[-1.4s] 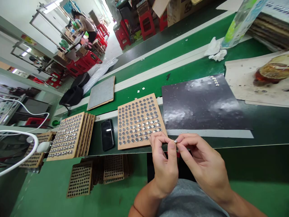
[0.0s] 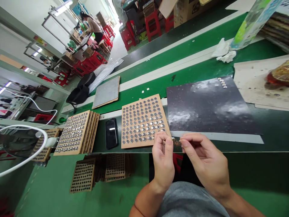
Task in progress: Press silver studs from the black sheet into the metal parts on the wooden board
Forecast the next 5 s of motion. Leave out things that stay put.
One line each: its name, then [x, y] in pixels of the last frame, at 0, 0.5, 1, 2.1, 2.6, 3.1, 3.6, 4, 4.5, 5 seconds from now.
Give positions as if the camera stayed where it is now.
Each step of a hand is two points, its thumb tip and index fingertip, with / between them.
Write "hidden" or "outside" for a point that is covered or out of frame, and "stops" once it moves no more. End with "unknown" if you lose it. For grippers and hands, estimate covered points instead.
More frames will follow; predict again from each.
small round metal part: hidden hidden hidden hidden [177, 141] [178, 145] [176, 144] [178, 148] [179, 149] [178, 146]
left hand: [168, 137]/[173, 144] [142, 127]/[144, 131] [143, 119]/[144, 123] [162, 129]/[164, 134] [174, 137]/[176, 144] [174, 142]/[176, 146] [171, 142]/[174, 148] [173, 145]/[176, 150] [175, 145]/[177, 151] [172, 142]/[174, 148]
right hand: [181, 139]/[180, 138] [195, 125]/[193, 117] [199, 124]/[197, 120] unknown

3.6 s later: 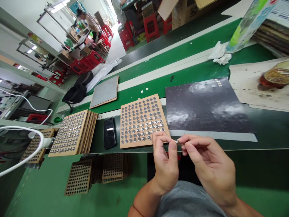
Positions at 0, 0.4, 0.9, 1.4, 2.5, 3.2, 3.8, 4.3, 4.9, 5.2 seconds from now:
silver stud: hidden hidden hidden hidden hidden hidden [197, 106] [174, 139] [173, 141] hidden
left hand: [171, 140]/[174, 146] [174, 143]/[176, 148] [175, 143]/[177, 149] [172, 141]/[174, 147] [128, 133]/[130, 136] [130, 135]/[132, 137] [156, 133]/[158, 138] [170, 138]/[172, 144] [167, 139]/[170, 146] [168, 140]/[170, 145]
right hand: [186, 142]/[185, 146] [189, 141]/[187, 145] [182, 143]/[182, 150] [182, 144]/[181, 149] [193, 125]/[191, 121] [215, 100]/[219, 101] [198, 104]/[201, 107] [178, 141]/[177, 140] [178, 143]/[176, 146] [179, 142]/[179, 143]

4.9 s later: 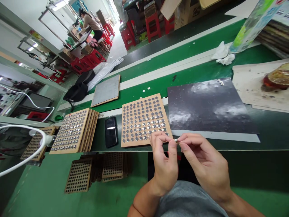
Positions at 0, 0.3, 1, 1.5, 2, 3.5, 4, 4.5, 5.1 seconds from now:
left hand: [171, 138]/[173, 145] [171, 139]/[174, 145] [172, 138]/[176, 147] [172, 137]/[174, 145] [172, 136]/[174, 145] [154, 136]/[158, 142] [135, 139]/[137, 142] [135, 140]/[137, 142] [158, 133]/[160, 138]
right hand: [181, 143]/[180, 145] [183, 141]/[183, 142] [193, 142]/[188, 139] [182, 142]/[181, 146] [181, 141]/[180, 145] [192, 128]/[189, 129] [200, 119]/[199, 115] [219, 77]/[228, 85] [204, 98]/[206, 100]

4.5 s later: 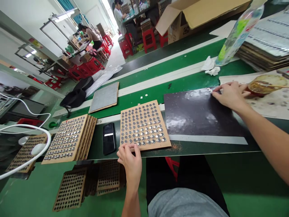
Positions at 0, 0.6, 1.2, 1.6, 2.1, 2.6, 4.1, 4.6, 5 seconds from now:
silver stud: hidden [196, 105] [173, 142] [173, 144] hidden hidden hidden hidden hidden
left hand: [134, 145]/[135, 148] [157, 138]/[158, 143] [169, 140]/[171, 146] [166, 140]/[170, 147] [167, 142]/[170, 149] [169, 144]/[172, 149] [166, 140]/[169, 148] [144, 138]/[149, 143] [129, 144]/[131, 147]
right hand: [208, 87]/[216, 93] [196, 105]/[198, 107] [177, 144]/[174, 144] [177, 148]/[176, 147] [180, 144]/[178, 147] [182, 143]/[179, 142] [175, 145]/[174, 147] [183, 136]/[180, 132] [180, 130]/[180, 124]

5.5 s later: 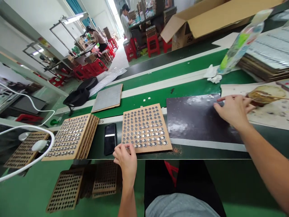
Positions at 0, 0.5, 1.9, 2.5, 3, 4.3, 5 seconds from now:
left hand: [129, 144]/[131, 147] [151, 139]/[153, 144] [170, 144]/[173, 151] [172, 147]/[175, 152] [172, 146]/[175, 152] [129, 139]/[131, 143] [129, 141]/[131, 144]
right hand: [212, 99]/[217, 103] [200, 106]/[202, 109] [185, 145]/[183, 148] [191, 144]/[186, 142] [189, 147]/[182, 148] [190, 130]/[190, 125] [213, 96]/[216, 99]

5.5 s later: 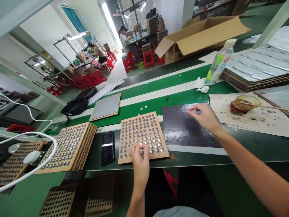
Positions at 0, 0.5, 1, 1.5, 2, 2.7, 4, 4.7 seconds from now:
left hand: [145, 145]/[147, 149] [166, 145]/[167, 151] [164, 148]/[167, 154] [165, 148]/[168, 154] [163, 148]/[167, 154] [166, 151]/[168, 155] [165, 146]/[167, 154] [125, 147]/[127, 150]

